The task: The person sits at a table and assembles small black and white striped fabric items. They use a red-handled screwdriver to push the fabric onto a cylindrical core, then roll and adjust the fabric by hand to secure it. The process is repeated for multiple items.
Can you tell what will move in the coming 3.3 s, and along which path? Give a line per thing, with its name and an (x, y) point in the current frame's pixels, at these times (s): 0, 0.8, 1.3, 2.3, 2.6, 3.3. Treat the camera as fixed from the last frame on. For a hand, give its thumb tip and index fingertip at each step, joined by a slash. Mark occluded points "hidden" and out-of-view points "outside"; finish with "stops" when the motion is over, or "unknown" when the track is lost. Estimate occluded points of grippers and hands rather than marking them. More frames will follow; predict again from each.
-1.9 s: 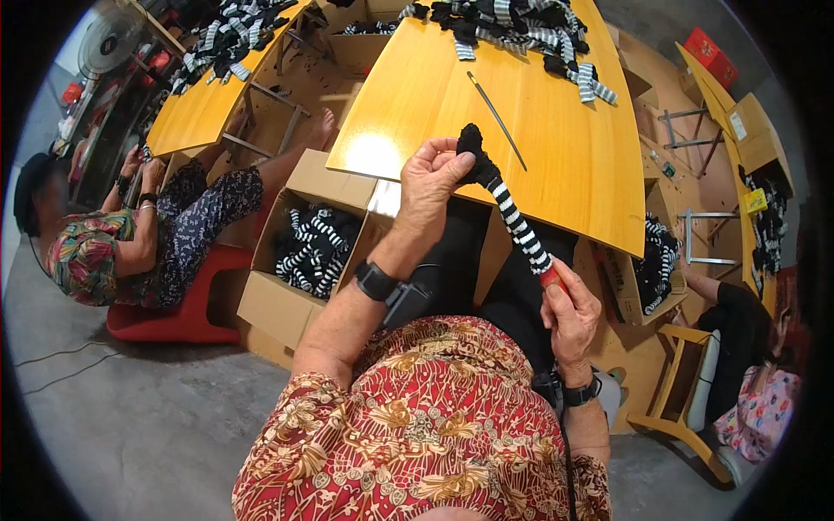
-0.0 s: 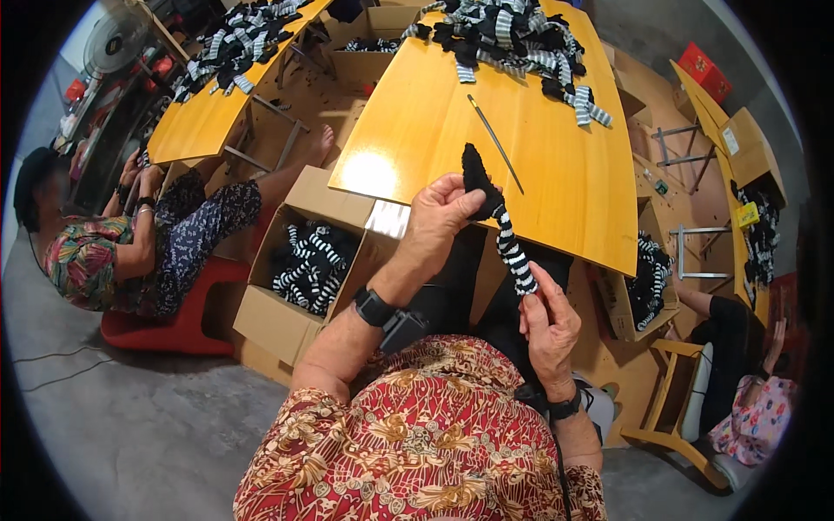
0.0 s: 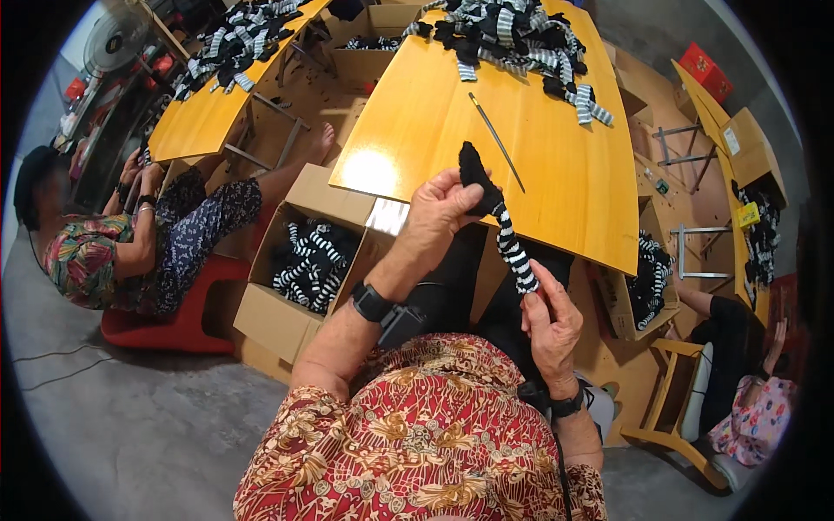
black and white striped fabric leg with black foot: (503, 223) (499, 202) (458, 163) (519, 173) (517, 174) (341, 194)
red-handled screwdriver: (529, 297) (543, 281) (570, 194) (553, 173) stops
left hand: (476, 188)/(482, 172) (468, 163)/(476, 157) (438, 106)/(444, 99) (511, 136)/(508, 131) (502, 128)/(506, 132) (308, 155)/(332, 152)
right hand: (531, 296)/(534, 264) (534, 286)/(540, 250) (586, 219)/(588, 206) (539, 149)/(532, 145) (515, 154)/(506, 143) (589, 182)/(580, 187)

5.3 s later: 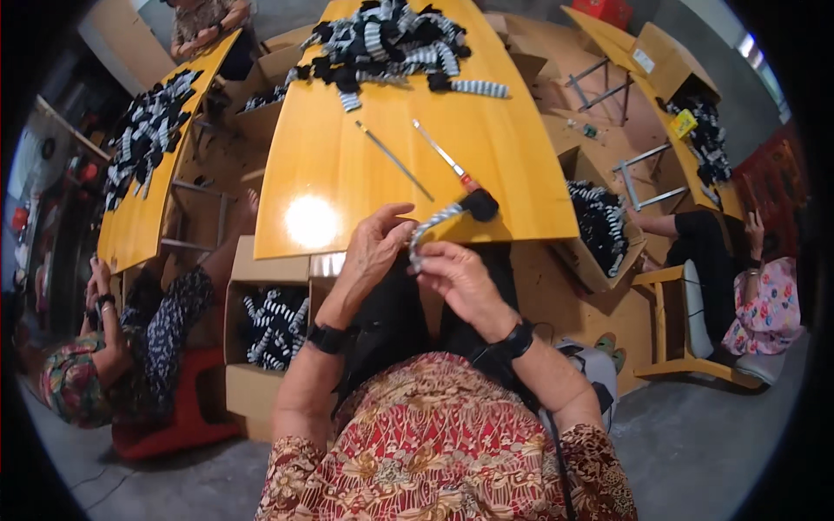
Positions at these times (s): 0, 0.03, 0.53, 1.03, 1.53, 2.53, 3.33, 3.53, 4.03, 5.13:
black and white striped fabric leg with black foot: (447, 215) (449, 228) (437, 238) (384, 229) (379, 227) (376, 231) (383, 237) (377, 240) (390, 230) (394, 251)
left hand: (409, 223)/(409, 208) (409, 230)/(410, 216) (412, 241)/(415, 218) (390, 245)/(383, 229) (397, 265)/(395, 252) (400, 259)/(401, 255) (391, 250)/(385, 256) (385, 254)/(380, 258) (395, 252)/(396, 246) (399, 253)/(396, 256)
right hand: (428, 258)/(419, 251) (431, 258)/(422, 251) (437, 276)/(428, 263) (424, 261)/(419, 258) (408, 260)/(405, 256) (411, 255)/(411, 251) (409, 257)/(407, 260) (411, 251)/(414, 253) (406, 251)/(406, 251) (416, 244)/(416, 242)

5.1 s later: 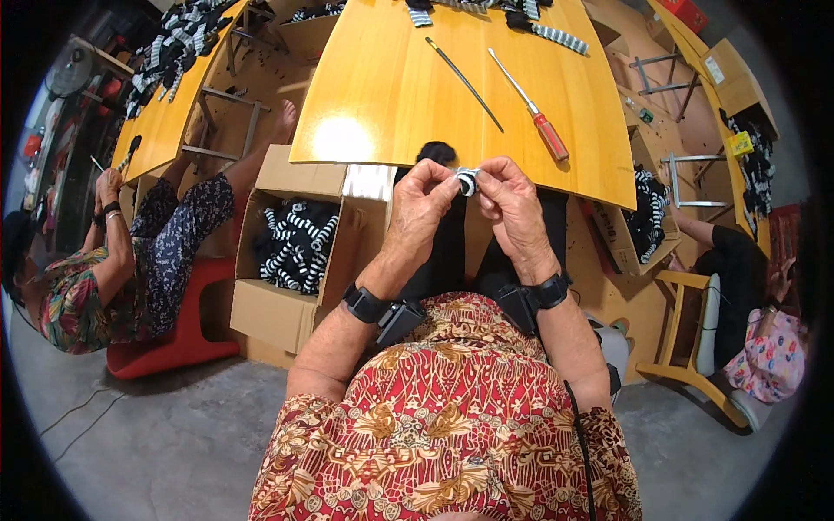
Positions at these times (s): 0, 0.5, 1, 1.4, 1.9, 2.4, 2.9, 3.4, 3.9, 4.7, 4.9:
left hand: (461, 180)/(457, 183) (457, 180)/(458, 179) (458, 172)/(452, 175) (453, 173)/(443, 172) (459, 173)/(457, 173) (462, 174)/(456, 176) (451, 173)/(445, 174) (455, 178)/(453, 178) (446, 176)/(440, 169) (444, 165)/(438, 159) (447, 165)/(445, 158)
right hand: (483, 174)/(482, 173) (479, 171)/(479, 172) (483, 172)/(482, 171) (472, 174)/(472, 177) (483, 165)/(482, 165) (485, 169)/(486, 168) (476, 174)/(477, 174) (481, 167)/(480, 168) (469, 171)/(470, 171) (470, 158)/(471, 163) (468, 154)/(471, 160)

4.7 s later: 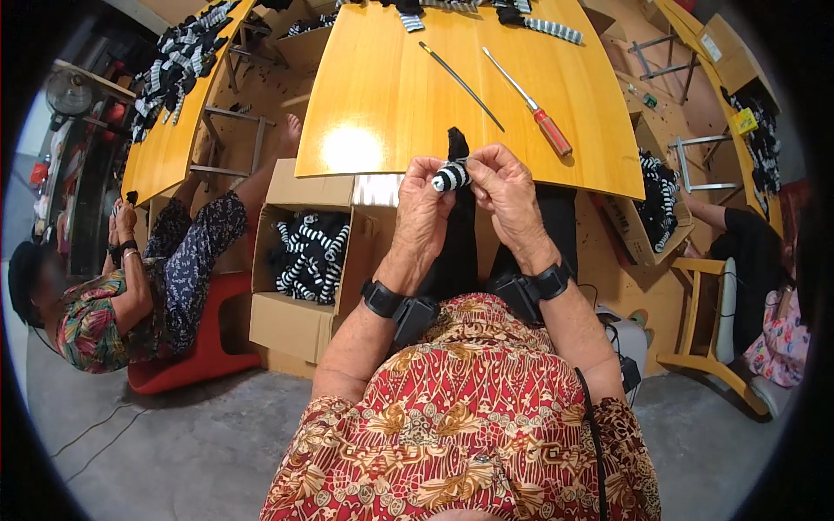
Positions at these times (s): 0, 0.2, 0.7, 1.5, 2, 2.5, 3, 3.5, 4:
left hand: (446, 171)/(440, 165) (450, 170)/(446, 163) (448, 171)/(443, 170) (454, 176)/(449, 163) (459, 181)/(469, 169) (451, 174)/(447, 174) (447, 172)/(445, 174) (443, 160)/(441, 165) (452, 164)/(447, 160)

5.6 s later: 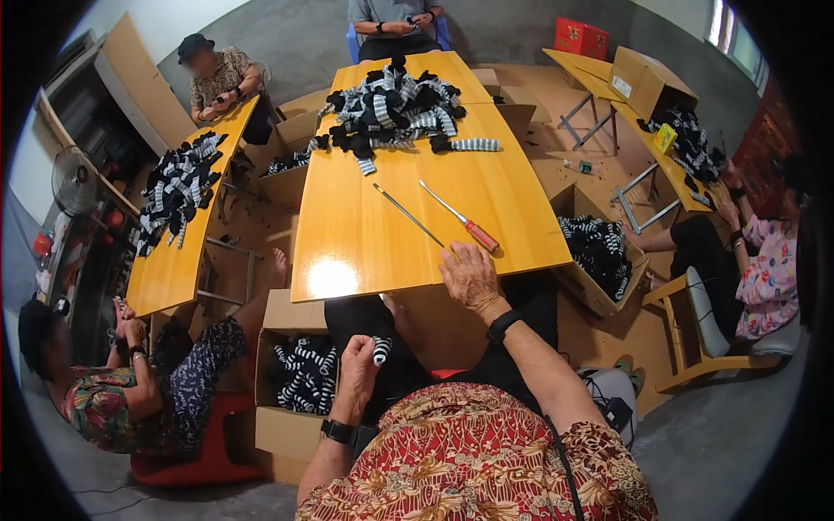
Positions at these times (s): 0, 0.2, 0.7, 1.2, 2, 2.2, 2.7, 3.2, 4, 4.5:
black and white striped fabric leg with black foot: (380, 349) (383, 352) (393, 351) (413, 330) (418, 294) (420, 289) (432, 291) (430, 289) (437, 290) (431, 282)
left hand: (371, 338)/(371, 341) (373, 341)/(373, 343) (384, 338)/(384, 342) (405, 316)/(404, 322) (407, 283)/(405, 285) (406, 280)/(405, 282) (419, 280)/(419, 280) (420, 278)/(419, 278) (420, 282)/(422, 274) (425, 283)/(423, 264)
right hand: (445, 268)/(447, 253) (446, 267)/(447, 253) (444, 268)/(446, 253) (444, 268)/(446, 252) (446, 263)/(447, 250) (457, 266)/(461, 252) (444, 294)/(445, 284) (444, 286)/(446, 284) (443, 282)/(441, 280) (445, 270)/(446, 278)

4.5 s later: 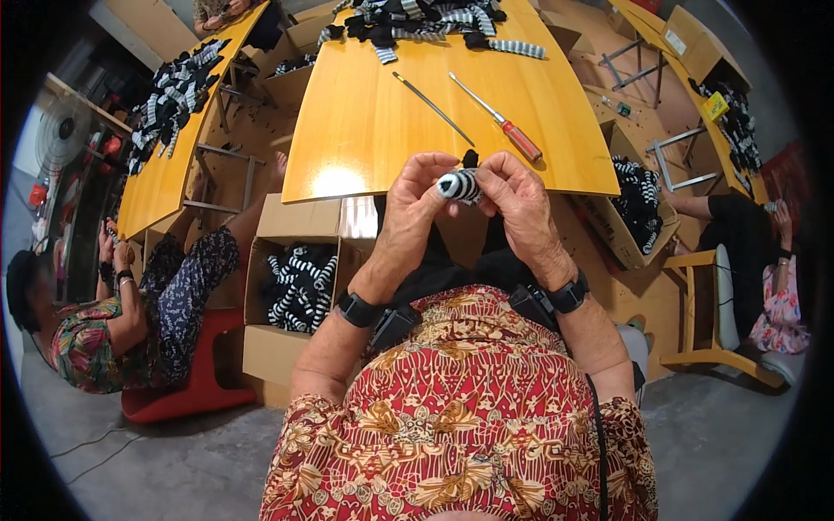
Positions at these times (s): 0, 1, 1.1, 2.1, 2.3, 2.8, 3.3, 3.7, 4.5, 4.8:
red-handled screwdriver: (499, 119) (499, 119) (500, 118) (496, 231) (497, 232) (491, 239) (497, 225) (489, 224) (491, 194) (496, 191)
black and white striped fabric leg with black foot: (460, 182) (417, 165) (417, 167) (390, 163) (389, 163) (385, 164) (394, 157) (383, 152) (378, 113) hidden
left hand: (453, 182)/(451, 159) (389, 138)/(411, 143) (391, 137)/(414, 141) (365, 140)/(385, 139) (363, 139)/(383, 138) (356, 139)/(373, 138) (367, 137)/(384, 134) (367, 130)/(374, 123) (437, 150)/(441, 151) (395, 114)/(403, 102)
right hand: (480, 170)/(480, 180) (510, 134)/(513, 116) (514, 135)/(516, 118) (524, 257)/(519, 230) (524, 258)/(518, 231) (522, 262)/(516, 237) (523, 252)/(519, 227) (515, 252)/(509, 223) (510, 217)/(506, 191) (516, 216)/(515, 193)

